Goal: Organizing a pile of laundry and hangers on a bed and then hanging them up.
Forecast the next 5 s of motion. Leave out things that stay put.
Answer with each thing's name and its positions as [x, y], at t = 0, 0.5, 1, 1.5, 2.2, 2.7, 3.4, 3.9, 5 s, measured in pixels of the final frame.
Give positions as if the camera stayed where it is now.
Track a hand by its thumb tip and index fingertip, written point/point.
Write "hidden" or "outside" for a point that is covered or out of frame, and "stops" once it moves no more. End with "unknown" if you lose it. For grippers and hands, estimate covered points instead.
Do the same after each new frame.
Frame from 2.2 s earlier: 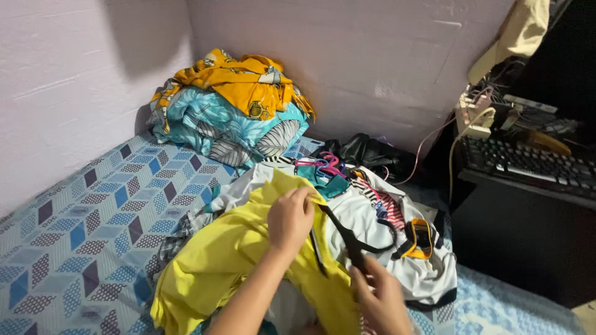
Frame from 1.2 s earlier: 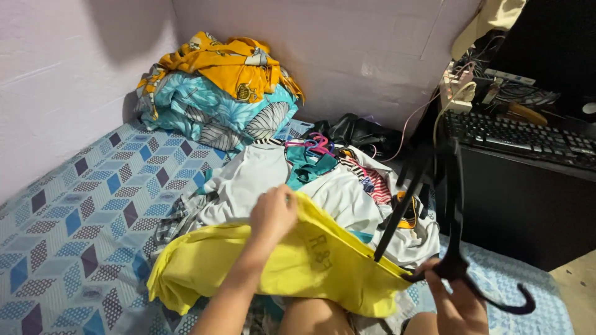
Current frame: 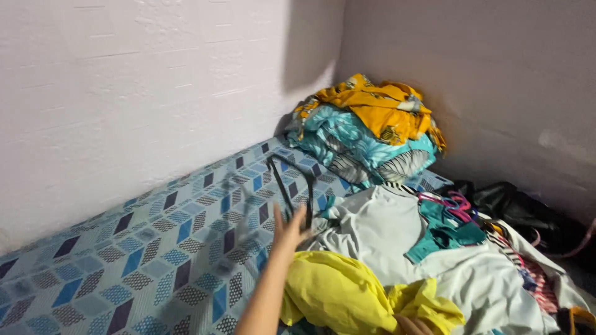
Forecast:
yellow shirt: hidden [399, 290] [273, 287] [287, 324] stops
black plastic hanger: [293, 191] [306, 183] stops
white polo shirt with teal collar: [410, 242] [410, 242] [384, 259] [401, 280] [408, 317] [420, 319] [370, 291] [386, 294] [325, 326]
light blue plastic hanger: hidden hidden hidden hidden [482, 296] [490, 315] [442, 250] [338, 232] [294, 172]
black and white striped top: [399, 187] [399, 187] [399, 187] [399, 187] [399, 187] [399, 187] [399, 187] [399, 187] [412, 243]
left hand: [302, 213]/[278, 209] [417, 328]/[406, 256] [318, 324]/[329, 291] [410, 268]/[404, 240] [433, 283]/[433, 267] [390, 237]/[399, 227] [433, 310]/[445, 291] [334, 238]/[328, 225] [394, 272]/[396, 234]

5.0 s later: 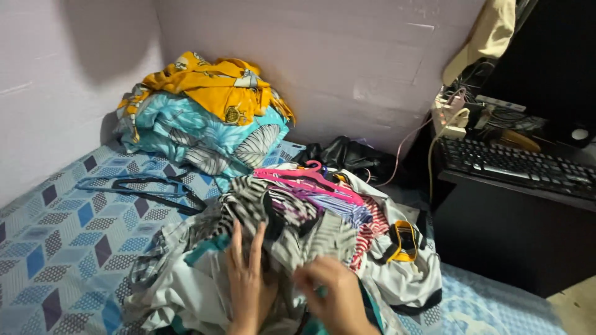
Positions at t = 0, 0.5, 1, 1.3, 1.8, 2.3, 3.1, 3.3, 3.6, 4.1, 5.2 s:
white polo shirt with teal collar: [200, 284] [200, 284] [200, 284] [200, 284] [200, 284] [200, 284] [200, 284] outside outside outside outside
black and white striped top: [279, 228] [263, 313] outside outside outside outside [252, 312] [237, 314] [202, 328] outside [172, 334]
purple plastic hanger: hidden [287, 258] [287, 274] [308, 268] [319, 242] [226, 238] [164, 195] stops
blue and white striped shirt: [335, 207] [335, 207] [335, 207] [335, 207] [335, 207] [335, 207] [335, 207] [335, 207] [335, 207] [335, 207] [283, 292]
pink plastic hanger: [309, 182] [309, 182] [309, 182] [309, 182] [309, 182] [309, 182] [309, 182] [309, 182] [309, 182] [309, 182] [303, 219]
left hand: [269, 262]/[260, 225] outside [247, 272]/[235, 244] [231, 239]/[232, 234] [340, 313]/[334, 277] [247, 261]/[238, 234] [238, 296]/[205, 265] outside/[222, 316] outside/[144, 326] outside/[239, 314] [305, 239]/[313, 223]
right hand: [303, 280]/[303, 275] [317, 260]/[319, 245] [311, 272]/[328, 246] [363, 289]/[361, 286] [378, 272]/[373, 266] [333, 287]/[330, 265] [328, 328]/[314, 298] [303, 311]/[303, 283] [241, 331]/[244, 296] [294, 259]/[290, 251] outside

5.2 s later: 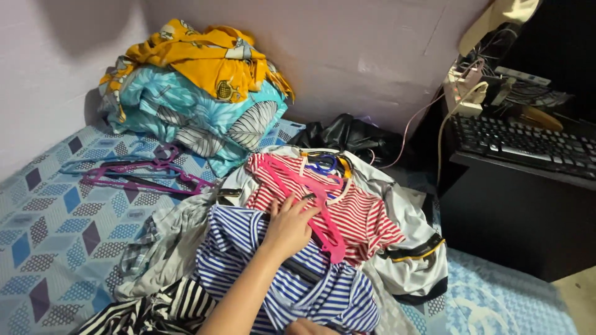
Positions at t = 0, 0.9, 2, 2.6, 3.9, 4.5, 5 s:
blue and white striped shirt: [284, 274] [239, 273] hidden hidden [288, 272] [293, 319] outside
pink plastic hanger: [305, 205] [143, 178] [131, 204] stops
black plastic hanger: [303, 272] [306, 221] [400, 279] [404, 297] [190, 240] [127, 204] [127, 204]
red and white striped shirt: [340, 209] [340, 209] [340, 209] [340, 209] [340, 209] [318, 213] [318, 241]
left hand: [307, 224]/[316, 206] [177, 198]/[167, 175] [330, 253]/[316, 223] [312, 256]/[318, 248] [220, 265]/[213, 261] [301, 273]/[282, 238] outside/[158, 325]
right hand: [295, 325]/[303, 329] [317, 269]/[320, 260] [406, 305]/[408, 284] [416, 316]/[421, 297] [342, 266]/[339, 261] [357, 229]/[377, 210] outside/[305, 302]

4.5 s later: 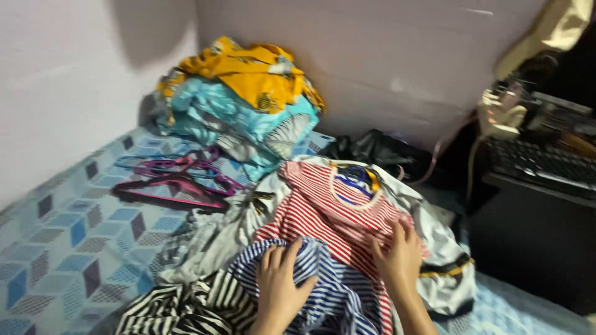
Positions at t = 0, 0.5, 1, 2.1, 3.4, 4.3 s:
blue and white striped shirt: [312, 284] [251, 326] outside outside stops
red and white striped shirt: [335, 219] [334, 244] [334, 244] [308, 304] [326, 327] [293, 318]
dark blue plastic hanger: [354, 184] [354, 184] [354, 184] [354, 184] [411, 264] [253, 240]
left hand: [315, 273]/[300, 238] [191, 313]/[185, 302] outside/[243, 322] [322, 265]/[300, 218] [294, 228]/[290, 228] [263, 255]/[277, 259]
right hand: [372, 238]/[392, 222] outside/[318, 298] outside outside [423, 295]/[419, 286] [354, 323]/[353, 309]

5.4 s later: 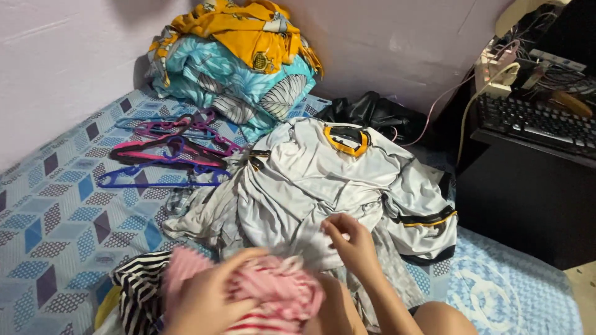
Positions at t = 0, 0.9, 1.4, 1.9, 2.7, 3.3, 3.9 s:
red and white striped shirt: [256, 293] [230, 293] stops
white jersey with yellow collar: [326, 186] [316, 208] [326, 232] [310, 227] [324, 237] [323, 249] [328, 224]
black plastic hanger: [346, 136] [346, 136] [346, 156] [346, 167] [351, 202] [354, 205] [193, 149]
left hand: [252, 303]/[261, 251] [239, 216]/[225, 198] [303, 207]/[303, 187] [323, 258]/[318, 254] [290, 182]/[300, 173] [347, 233]/[352, 217] [182, 151]/[194, 152]
right hand: [324, 225]/[322, 228] [307, 279]/[312, 280] [322, 299]/[314, 298] [344, 189]/[364, 185] [385, 219]/[393, 199] [384, 223]/[388, 218] [338, 273]/[337, 253]

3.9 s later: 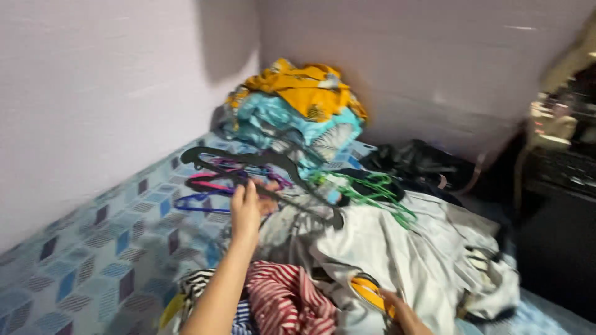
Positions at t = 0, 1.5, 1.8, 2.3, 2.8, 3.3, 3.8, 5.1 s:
white jersey with yellow collar: [372, 265] hidden hidden hidden hidden outside stops
black plastic hanger: [261, 181] [230, 205] stops
green clip hanger with small garments: [363, 195] [359, 201] [365, 191] [441, 151] [447, 145] [409, 215] [406, 238] [434, 222]
right hand: [382, 320]/[382, 297] [401, 207]/[395, 214] [418, 200]/[406, 203] outside/[573, 166] outside [500, 224]/[473, 222] [446, 277]/[446, 274] [492, 241]/[468, 237]

